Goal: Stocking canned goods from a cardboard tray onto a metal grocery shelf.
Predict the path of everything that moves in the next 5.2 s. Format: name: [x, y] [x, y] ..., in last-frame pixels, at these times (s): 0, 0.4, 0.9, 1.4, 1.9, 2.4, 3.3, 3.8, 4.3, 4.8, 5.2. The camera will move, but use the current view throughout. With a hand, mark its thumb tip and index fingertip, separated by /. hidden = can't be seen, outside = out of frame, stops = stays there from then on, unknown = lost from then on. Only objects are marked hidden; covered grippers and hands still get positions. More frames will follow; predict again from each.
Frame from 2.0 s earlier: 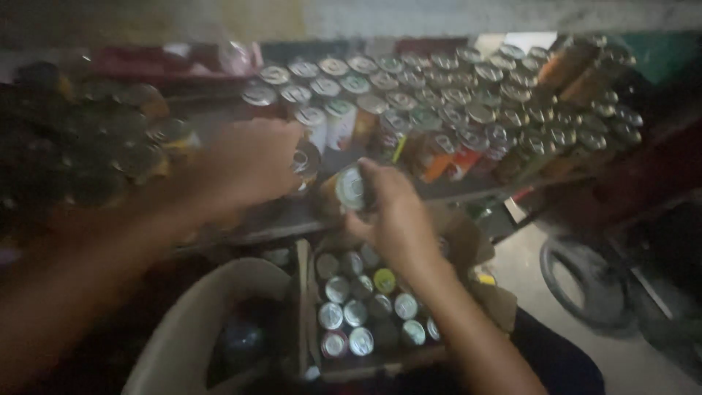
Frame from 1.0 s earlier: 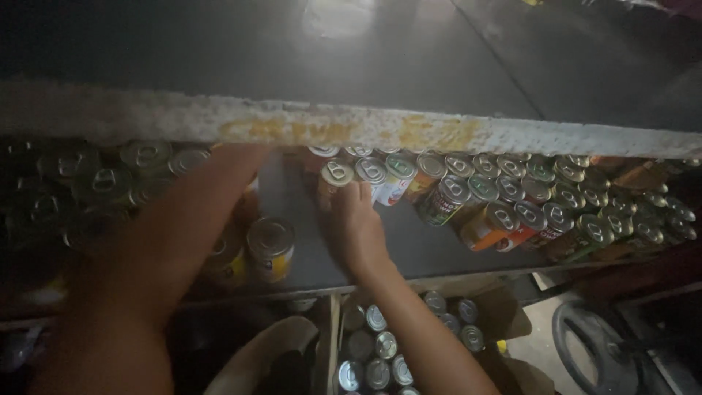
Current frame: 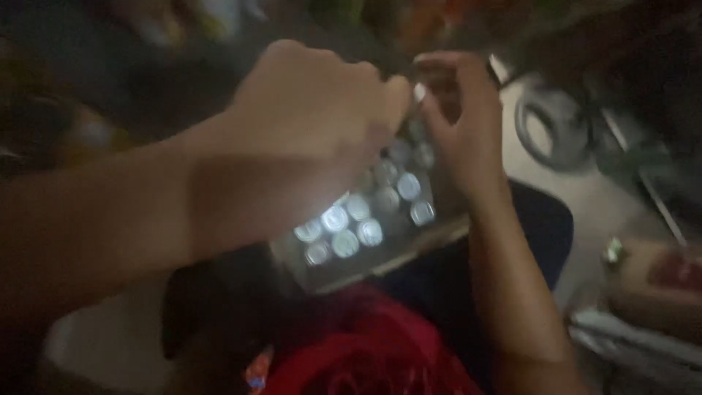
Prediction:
yellow-label pull-tab can: hidden hidden hidden hidden hidden [462, 137] [81, 24] [169, 26] outside outside outside
left hand: [366, 134]/[357, 111] [412, 182]/[420, 182] [413, 191]/[422, 179] [420, 194]/[424, 182] [439, 175]/[433, 182] [451, 107]/[460, 90] outside outside outside outside [221, 12]/outside
right hand: [422, 97]/[422, 65] [446, 171]/[449, 164] [421, 209]/[424, 210] [410, 219]/[412, 214] [414, 211]/[420, 203] [434, 156]/[454, 137] [175, 88]/[151, 35] [222, 75]/[232, 1] [130, 43]/outside [116, 29]/outside [339, 78]/[322, 36]

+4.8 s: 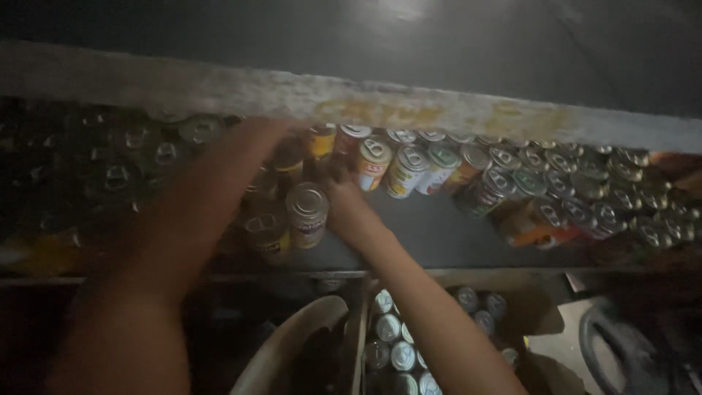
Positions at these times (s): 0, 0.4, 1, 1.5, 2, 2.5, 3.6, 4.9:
yellow-label pull-tab can: [320, 143] [311, 164] [311, 164] [311, 164] [311, 164] [311, 164] hidden hidden
small can with pale label: hidden hidden hidden hidden hidden [474, 287] [299, 179] hidden
dark green can with yellow stripe: hidden hidden hidden hidden hidden [605, 263] [329, 178] hidden
left hand: [316, 97]/[310, 86] [421, 231]/[422, 222] [504, 367]/[495, 357] [457, 347]/[485, 329] [497, 350]/[521, 321] [479, 271]/[486, 256] [300, 160]/[315, 133] [451, 329]/[480, 311]
right hand: [320, 199]/[314, 163] [476, 285]/[469, 252] [516, 364]/[519, 352] [492, 373]/[497, 370] outside/[596, 393] [567, 270]/[605, 239] [331, 199]/[349, 172] [520, 343]/[525, 326]

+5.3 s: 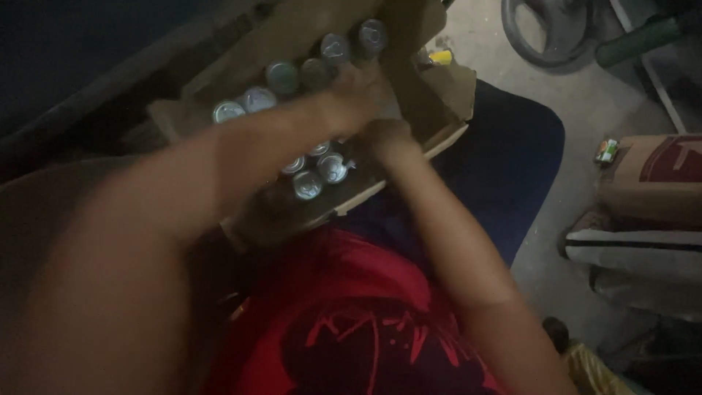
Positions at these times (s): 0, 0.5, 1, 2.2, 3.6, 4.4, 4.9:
dark can with white lettering: hidden hidden [453, 10] outside hidden outside outside
left hand: [354, 124]/[371, 103] [350, 133]/[377, 109] [359, 18]/outside outside [355, 117]/[362, 101] outside outside
right hand: [356, 142]/[368, 139] [360, 156]/[364, 150] [438, 54]/[464, 14] outside [383, 51]/[393, 20] outside outside

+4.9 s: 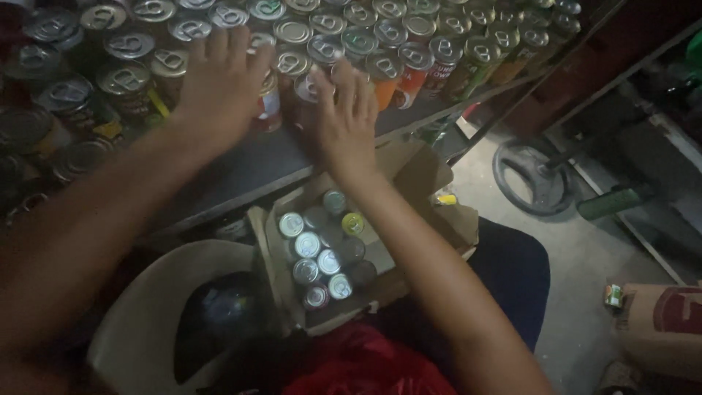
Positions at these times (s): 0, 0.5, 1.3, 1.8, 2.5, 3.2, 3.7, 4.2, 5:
red and yellow can with blue patch: [265, 97] hidden hidden [230, 93] stops
maroon and white can: [310, 99] hidden hidden [290, 101] stops
dark can with yellow stripe: hidden hidden hidden hidden [197, 161] [127, 150] [186, 153] [166, 140] [130, 116]
maroon can with white lettering: hidden hidden hidden hidden [233, 140] [168, 123] [215, 132] [232, 133] hidden
left hand: [260, 114]/[264, 46] [349, 155]/[372, 124] [351, 212]/[346, 189] [388, 205]/[391, 190] [197, 169]/[197, 117] [103, 135]/[64, 104] [182, 158]/[169, 128] [184, 151]/[187, 126] [93, 115]/[123, 65]
right hand: [313, 117]/[316, 71] [374, 135]/[374, 125] [360, 209]/[354, 179] [404, 191]/[409, 167] [242, 180]/[237, 123] [187, 159]/[194, 104] [217, 163]/[227, 97] [230, 162]/[237, 100] [171, 202]/[144, 147]

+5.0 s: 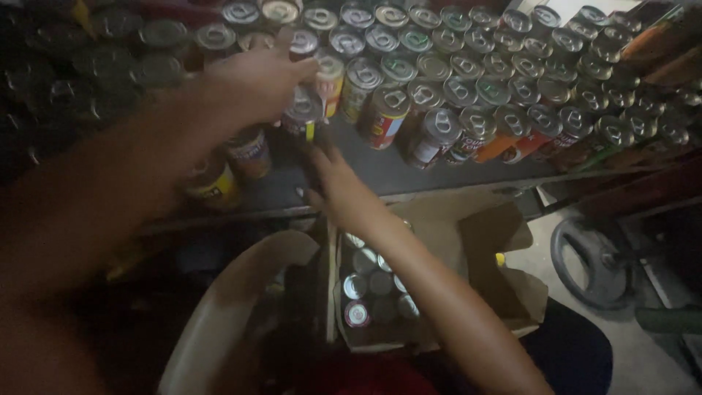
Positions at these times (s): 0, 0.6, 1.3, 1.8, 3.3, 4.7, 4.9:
orange-label can: hidden hidden hidden hidden [411, 290] [313, 121] [300, 110]
left hand: [277, 104]/[316, 72] [299, 138]/[297, 97] [249, 170]/[289, 125] [418, 250]/[437, 235] [393, 292]/[420, 276] [267, 137]/[288, 89] [270, 101]/[280, 73]
right hand: [308, 195]/[307, 143] [312, 176]/[307, 128] [351, 208]/[342, 173] [457, 229]/[455, 215] [400, 306]/[402, 300] [320, 148]/[345, 126] [308, 139]/[323, 129]

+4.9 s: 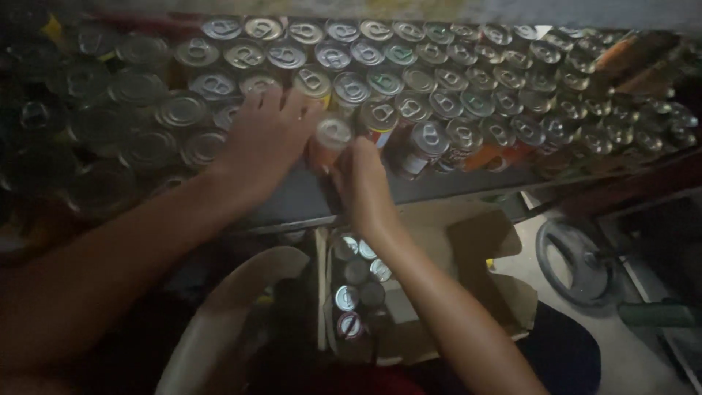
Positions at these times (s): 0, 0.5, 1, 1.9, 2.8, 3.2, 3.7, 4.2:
orange-label can: [329, 144] [339, 124] hidden hidden [355, 133] [355, 133] hidden hidden
can with yellow lid: hidden hidden hidden hidden [348, 171] [329, 161] hidden hidden
small can with pale label: hidden hidden hidden hidden [316, 179] [314, 131] hidden hidden
left hand: [297, 134]/[309, 106] [313, 134]/[311, 127] [408, 261]/[433, 242] [397, 273]/[413, 255] [315, 204]/[312, 158] [300, 169]/[310, 135] [354, 165]/[358, 147] [434, 254]/[457, 235]
right hand: [332, 169]/[350, 160] [324, 158]/[339, 147] [447, 244]/[445, 232] [422, 290]/[425, 272] [371, 204]/[381, 156] [369, 165]/[350, 187] [397, 209]/[411, 191] [419, 267]/[422, 269]

